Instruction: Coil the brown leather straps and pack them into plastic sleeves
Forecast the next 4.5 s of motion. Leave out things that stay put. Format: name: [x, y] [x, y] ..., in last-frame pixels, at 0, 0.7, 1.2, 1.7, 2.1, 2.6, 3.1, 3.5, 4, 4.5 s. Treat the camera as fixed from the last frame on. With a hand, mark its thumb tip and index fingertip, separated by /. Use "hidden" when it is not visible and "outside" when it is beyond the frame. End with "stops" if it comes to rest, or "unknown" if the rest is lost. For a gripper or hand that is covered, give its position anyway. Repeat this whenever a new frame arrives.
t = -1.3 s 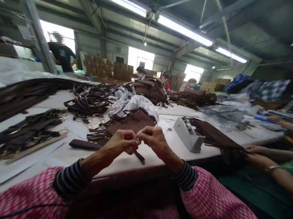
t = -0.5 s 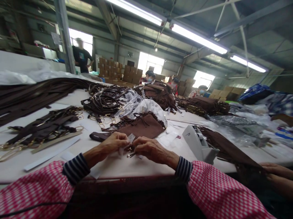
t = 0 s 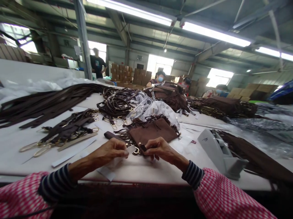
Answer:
short brown leather pull tab with gold tip: [141, 149] [139, 152] [143, 153] [150, 152] [148, 153] [146, 152] [143, 148] [141, 150] [139, 153] [138, 152]
small clear plastic sleeve: [130, 150] [135, 150] [142, 151] [147, 153] [146, 155] [143, 152] [141, 149] [139, 151] [138, 153] [137, 153]
left hand: [130, 155]/[126, 159] [134, 150]/[128, 153] [139, 152]/[138, 155] [142, 151]/[142, 154] [144, 157]/[144, 156] [138, 152]/[138, 156] [145, 149]/[138, 155] [142, 149]/[138, 154] [140, 152]/[136, 151] [136, 150]/[135, 154]
right hand: [145, 153]/[145, 153] [142, 157]/[143, 156] [148, 158]/[143, 148] [157, 157]/[152, 146] [151, 155]/[148, 149] [152, 155]/[147, 150] [144, 147]/[142, 147] [144, 155]/[142, 151] [141, 155]/[142, 153] [139, 153]/[138, 152]

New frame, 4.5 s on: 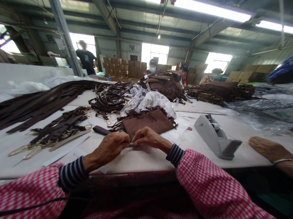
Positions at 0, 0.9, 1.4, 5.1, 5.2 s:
short brown leather pull tab with gold tip: [131, 145] [129, 145] [124, 145] [130, 146] [130, 146]
small clear plastic sleeve: [130, 145] [127, 145] [125, 145] [130, 146] [130, 146]
left hand: [129, 143]/[129, 147] [126, 146]/[129, 146] [126, 142]/[128, 142] [133, 146]/[130, 156] [132, 147]/[129, 155]
right hand: [133, 145]/[132, 144] [134, 146]/[135, 149] stops

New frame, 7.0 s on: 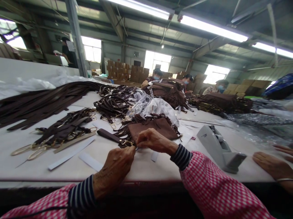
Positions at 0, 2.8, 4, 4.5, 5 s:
short brown leather pull tab with gold tip: [136, 149] [143, 162] stops
small clear plastic sleeve: [136, 150] [143, 162] stops
brown leather wrist strap loop with gold clasp: [109, 136] [109, 136] [109, 136] [105, 152] [108, 134]
long translucent plastic sleeve: hidden [178, 144] [105, 155] [89, 157] [76, 176]
left hand: [126, 155]/[132, 158] [144, 136]/[144, 137] [116, 138]/[110, 146] [95, 141]/[86, 150] [88, 154]/[79, 162]
right hand: [139, 146]/[138, 147] [183, 138]/[185, 141] [115, 128]/[119, 134] [106, 155]/[109, 144] [107, 138]/[110, 139]

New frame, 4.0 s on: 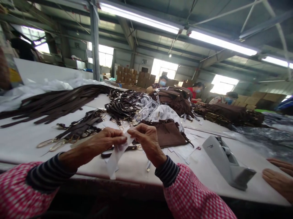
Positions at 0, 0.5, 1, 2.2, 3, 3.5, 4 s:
brown leather wrist strap loop with gold clasp: [120, 151] [114, 152] [120, 135] [115, 146] stops
long translucent plastic sleeve: [117, 154] [102, 154] [90, 171] [79, 176] [91, 172] [88, 174] [89, 174]
left hand: [128, 139]/[122, 146] [109, 140]/[101, 147] [102, 151]/[94, 158] [105, 149]/[105, 153] [109, 151]/[114, 144] [109, 151]/[113, 141] [115, 151]/[118, 146]
right hand: [128, 130]/[131, 136] [116, 155]/[118, 144] [120, 138]/[121, 140] [118, 147]/[119, 152] [114, 146]/[117, 151] [113, 149]/[117, 153] [115, 151]/[119, 152]

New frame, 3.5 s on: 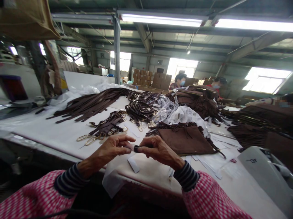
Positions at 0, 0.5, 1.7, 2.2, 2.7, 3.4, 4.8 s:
brown leather wrist strap loop with gold clasp: [138, 148] [139, 147] hidden [148, 145] [146, 148] [147, 152] [140, 154]
long translucent plastic sleeve: [114, 170] [116, 171] hidden [149, 146] [146, 148] [148, 153] [141, 155]
left hand: [132, 151]/[135, 141] [137, 152]/[140, 147] unknown
right hand: [137, 150]/[139, 154] [138, 152]/[141, 154] [158, 152]/[158, 151] [163, 154]/[161, 150] [165, 151]/[163, 147] [172, 153]/[167, 145] [155, 149]/[158, 150]

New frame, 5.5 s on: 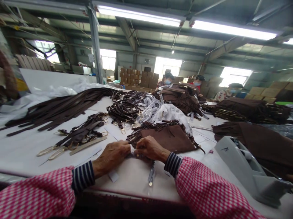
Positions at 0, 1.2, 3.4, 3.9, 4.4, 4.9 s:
brown leather wrist strap loop with gold clasp: [130, 154] [133, 155] hidden hidden [122, 167] [129, 158]
long translucent plastic sleeve: [130, 153] [133, 154] hidden hidden [122, 168] [128, 159]
piece of clear tape: hidden hidden hidden [291, 195] [194, 165] [136, 154]
left hand: [129, 151]/[127, 156] [126, 159]/[125, 162] unknown
right hand: [135, 152]/[138, 154] [140, 160]/[140, 159] [276, 172]/[288, 178] [287, 190]/outside [199, 173]/[204, 182] [133, 151]/[139, 160]

